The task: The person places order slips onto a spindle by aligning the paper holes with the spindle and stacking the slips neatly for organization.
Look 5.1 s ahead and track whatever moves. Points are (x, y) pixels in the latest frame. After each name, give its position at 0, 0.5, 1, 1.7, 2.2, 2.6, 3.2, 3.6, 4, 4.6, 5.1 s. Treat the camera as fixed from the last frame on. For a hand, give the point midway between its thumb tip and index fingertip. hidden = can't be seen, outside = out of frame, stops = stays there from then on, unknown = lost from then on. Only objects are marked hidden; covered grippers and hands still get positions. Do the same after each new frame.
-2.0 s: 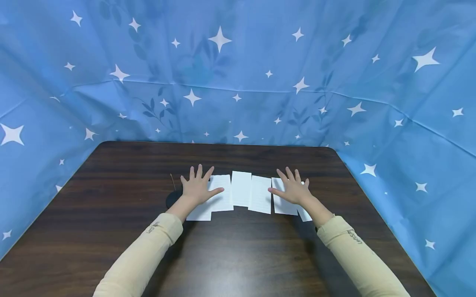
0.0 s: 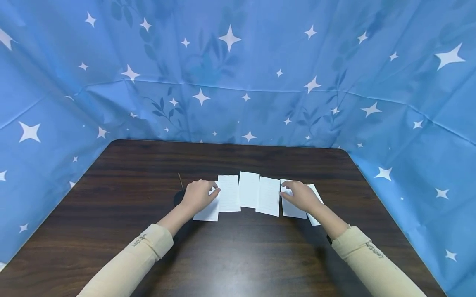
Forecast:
left hand: (222, 190) (209, 201) (183, 203) (174, 199) (178, 199) (184, 198) stops
right hand: (285, 191) (280, 196) (277, 200) (260, 202) (246, 206) (237, 205) (230, 199) (222, 197) (217, 196) (213, 197) (213, 196)

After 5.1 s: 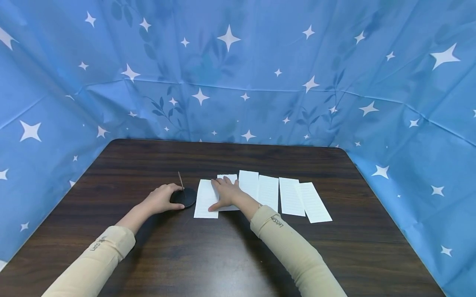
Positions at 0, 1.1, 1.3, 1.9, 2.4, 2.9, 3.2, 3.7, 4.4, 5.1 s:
white lined order slip: (207, 199) (203, 187) (204, 184) (203, 185) (206, 183) (207, 181) (206, 179) (202, 179) (194, 182) (190, 182)
left hand: (186, 198) (186, 197) (186, 197) (186, 198) (186, 197) (186, 197) (186, 197) (181, 184) (176, 166) (179, 168)
right hand: (213, 195) (212, 179) (215, 176) (212, 185) (215, 182) (216, 178) (214, 176) (210, 176) (202, 178) (198, 180)

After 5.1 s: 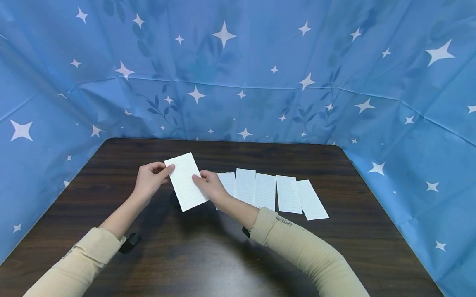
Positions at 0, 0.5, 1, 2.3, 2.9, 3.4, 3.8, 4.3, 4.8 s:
white lined order slip: (186, 181) (185, 182) (186, 183) (188, 183) (189, 188) (192, 193) (192, 196) (192, 200) (193, 206)
left hand: (175, 167) (174, 169) (176, 169) (175, 167) (176, 174) (178, 178) (178, 181) (178, 187) (179, 192)
right hand: (195, 179) (194, 179) (194, 179) (195, 180) (198, 188) (202, 194) (205, 196) (206, 202) (208, 208)

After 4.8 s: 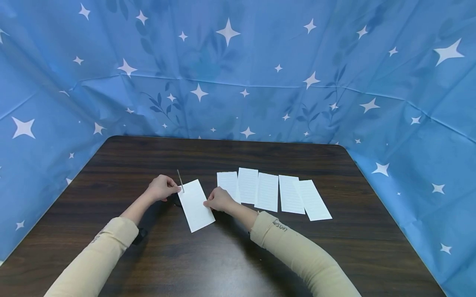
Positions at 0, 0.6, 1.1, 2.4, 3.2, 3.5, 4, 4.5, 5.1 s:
white lined order slip: (229, 184) (229, 184) (229, 184) (229, 184) (229, 184) (229, 184) (229, 184) (228, 191) (227, 200)
right hand: (210, 207) (211, 209) (212, 210) (219, 207) (226, 199) (228, 197) (234, 191) unknown

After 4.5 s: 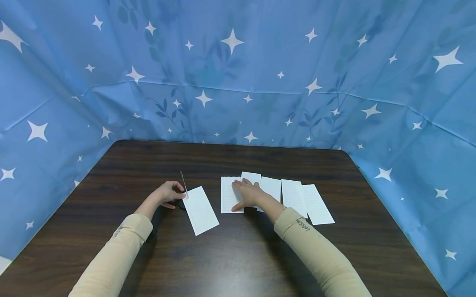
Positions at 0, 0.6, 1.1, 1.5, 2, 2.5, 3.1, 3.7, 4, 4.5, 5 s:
white lined order slip: (232, 193) (230, 196) (230, 191) (232, 183) (225, 182) (224, 185) (217, 189) (213, 186) (210, 186) (203, 182) (198, 184)
left hand: (186, 195) (186, 195) (186, 195) (186, 195) (186, 195) (186, 195) (187, 194) (184, 186) (181, 180) (178, 170) (183, 168)

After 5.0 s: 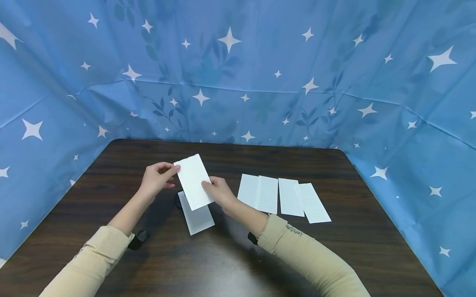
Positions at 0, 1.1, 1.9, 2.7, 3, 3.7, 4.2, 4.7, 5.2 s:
white lined order slip: (194, 181) (190, 182) (190, 182) (189, 182) (190, 183) (194, 195) (195, 200) (195, 205) (196, 208)
left hand: (180, 167) (180, 168) (179, 168) (178, 168) (179, 167) (183, 182) (182, 184) (182, 188) (183, 194)
right hand: (204, 183) (200, 184) (200, 184) (200, 185) (200, 187) (205, 200) (209, 203) (210, 208) (213, 212)

